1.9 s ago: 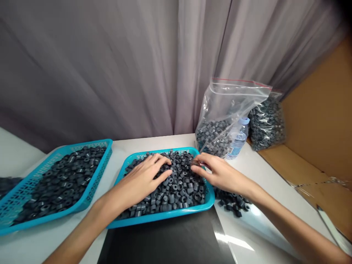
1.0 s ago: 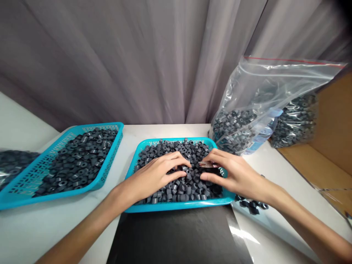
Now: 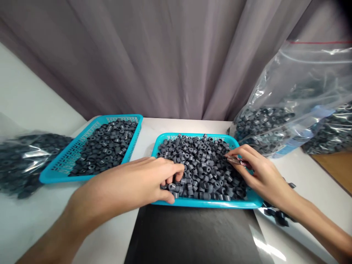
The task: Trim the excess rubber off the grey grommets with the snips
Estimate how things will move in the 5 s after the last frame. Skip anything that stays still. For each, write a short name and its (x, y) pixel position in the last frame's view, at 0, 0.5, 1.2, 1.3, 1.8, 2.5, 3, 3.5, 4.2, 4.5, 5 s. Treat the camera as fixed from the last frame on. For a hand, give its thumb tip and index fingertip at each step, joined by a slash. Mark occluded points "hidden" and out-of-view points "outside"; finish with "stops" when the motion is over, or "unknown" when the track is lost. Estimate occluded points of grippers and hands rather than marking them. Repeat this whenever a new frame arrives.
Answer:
pink-handled metal snips: (235, 160) (235, 158) (229, 156) (214, 155) (209, 157) (216, 149) (213, 156) (213, 157) (221, 149) (211, 153) (232, 148)
handful of grey grommets: hidden hidden (189, 164) (193, 165) (197, 158) (197, 155) (201, 154) (202, 156) (206, 156) (198, 158) (183, 145)
left hand: (171, 199)/(171, 189) (185, 187)/(192, 186) (193, 160)/(198, 161) (196, 160)/(201, 161) (199, 152)/(205, 151) (197, 152)/(207, 151) (203, 154)/(215, 149) (204, 156)/(215, 149) (197, 146)/(215, 151) (201, 141)/(216, 149) (189, 141)/(187, 145)
right hand: (233, 162)/(227, 159) (233, 161)/(228, 159) (223, 158)/(219, 156) (208, 162)/(204, 154) (203, 158)/(198, 145) (209, 149)/(207, 152) (207, 158)/(202, 155) (206, 157)/(206, 158) (212, 148)/(211, 150) (204, 158)/(196, 152) (219, 156)/(220, 153)

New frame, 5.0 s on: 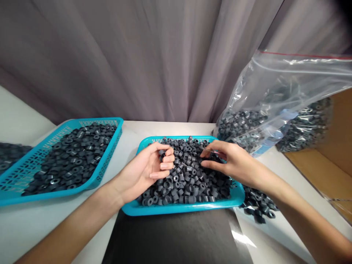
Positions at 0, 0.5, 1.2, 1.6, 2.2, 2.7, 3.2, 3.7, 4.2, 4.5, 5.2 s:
pink-handled metal snips: (215, 153) (217, 154) (218, 150) (176, 175) (191, 156) (166, 192) (167, 179) (165, 182) (191, 169) (210, 164) (260, 214)
handful of grey grommets: (162, 153) hidden hidden hidden (158, 157) (130, 136) (139, 108) (147, 122) hidden hidden hidden
left hand: (170, 149)/(166, 154) (169, 169)/(156, 182) (172, 150)/(159, 159) unknown
right hand: (202, 162)/(203, 158) (213, 160)/(215, 158) (211, 154)/(211, 153) (179, 176)/(170, 177) (185, 156)/(178, 159) (170, 188)/(162, 191) (165, 183)/(164, 181) (160, 186)/(161, 186) (193, 171)/(193, 171) (208, 167)/(209, 166) (244, 198)/(244, 194)

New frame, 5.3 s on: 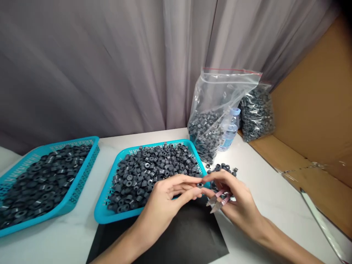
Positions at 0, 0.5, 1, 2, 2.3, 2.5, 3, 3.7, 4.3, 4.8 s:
pink-handled metal snips: (218, 202) (227, 189) (209, 187) (209, 189) (210, 192) (211, 193) (214, 193) (211, 192) (212, 194) (215, 192)
grey rubber grommet: (200, 185) (195, 184) (198, 184) (202, 190) (203, 191) (204, 193) (205, 196) (203, 193) stops
left hand: (203, 189)/(205, 183) (198, 188)/(197, 182) (198, 185)/(202, 179) (202, 190)/(204, 180) (202, 190)/(204, 185) (202, 194)/(204, 189) (201, 192)/(202, 187) (205, 191)/(207, 186) (202, 195)/(205, 191) (204, 191)/(205, 188)
right hand: (204, 191)/(204, 183) (215, 186)/(212, 188) (216, 193)/(207, 173) (217, 193)/(209, 176) (217, 195)/(211, 178) (218, 194)/(210, 181) (222, 198)/(216, 179) (219, 195)/(209, 179) (219, 194)/(210, 181) (222, 195)/(214, 176)

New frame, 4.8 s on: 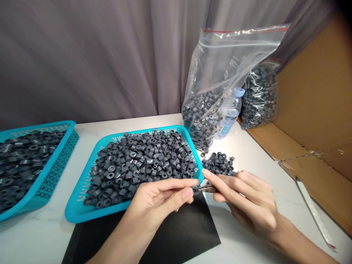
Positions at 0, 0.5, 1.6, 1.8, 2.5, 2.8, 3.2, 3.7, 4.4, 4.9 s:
pink-handled metal snips: (208, 188) (205, 190) (209, 195) (210, 193) (209, 195) (209, 197) (208, 197) (209, 198) (215, 192) (206, 192)
grey rubber grommet: (195, 189) (195, 191) (198, 198) (197, 195) (198, 199) (198, 200) (199, 200) (199, 200) (200, 199) (196, 194)
left hand: (195, 188)/(197, 183) (195, 187)/(196, 183) (189, 194)/(190, 190) (190, 191)/(190, 186) (202, 192)/(203, 192) (202, 194)/(204, 193) (201, 194)/(204, 195) (201, 192)/(207, 193) (203, 193)/(205, 190) (193, 190)/(194, 183)
right hand: (216, 191)/(208, 170) (212, 190)/(203, 174) (215, 193)/(204, 183) (217, 197)/(210, 176) (214, 196)/(205, 179) (214, 197)/(205, 181) (215, 198)/(207, 185) (216, 197)/(207, 188) (223, 194)/(216, 178) (219, 197)/(207, 176)

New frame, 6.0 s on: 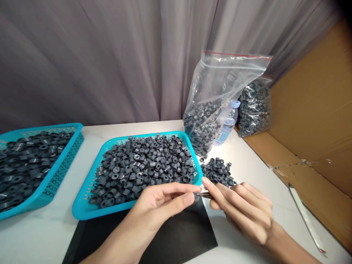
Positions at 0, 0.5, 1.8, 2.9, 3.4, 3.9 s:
pink-handled metal snips: (207, 195) (219, 184) (221, 182) (237, 171) (198, 205) (189, 232)
grey rubber grommet: (196, 197) (198, 195) (204, 181) hidden hidden hidden
left hand: (193, 191)/(194, 186) (200, 194)/(203, 191) (187, 192)/(187, 173) (128, 189)/(131, 178) (132, 164)/(135, 157) (152, 173)/(153, 173)
right hand: (214, 196)/(206, 182) (209, 193)/(202, 188) (211, 181)/(210, 183) (229, 170)/(233, 180) (202, 210)/(200, 203) (188, 246)/(183, 220)

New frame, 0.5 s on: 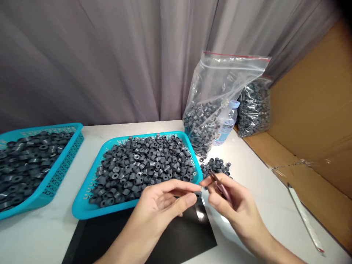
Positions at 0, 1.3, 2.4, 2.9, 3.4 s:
pink-handled metal snips: (218, 184) (220, 181) (236, 171) (198, 205) (188, 232)
grey rubber grommet: (198, 194) (204, 181) hidden hidden hidden
left hand: (200, 194)/(203, 191) (187, 192)/(186, 173) (128, 188)/(131, 177) (132, 164)/(135, 157) (152, 173)/(153, 173)
right hand: (208, 193)/(202, 188) (211, 181)/(210, 183) (229, 170)/(233, 180) (202, 210)/(199, 202) (188, 246)/(183, 219)

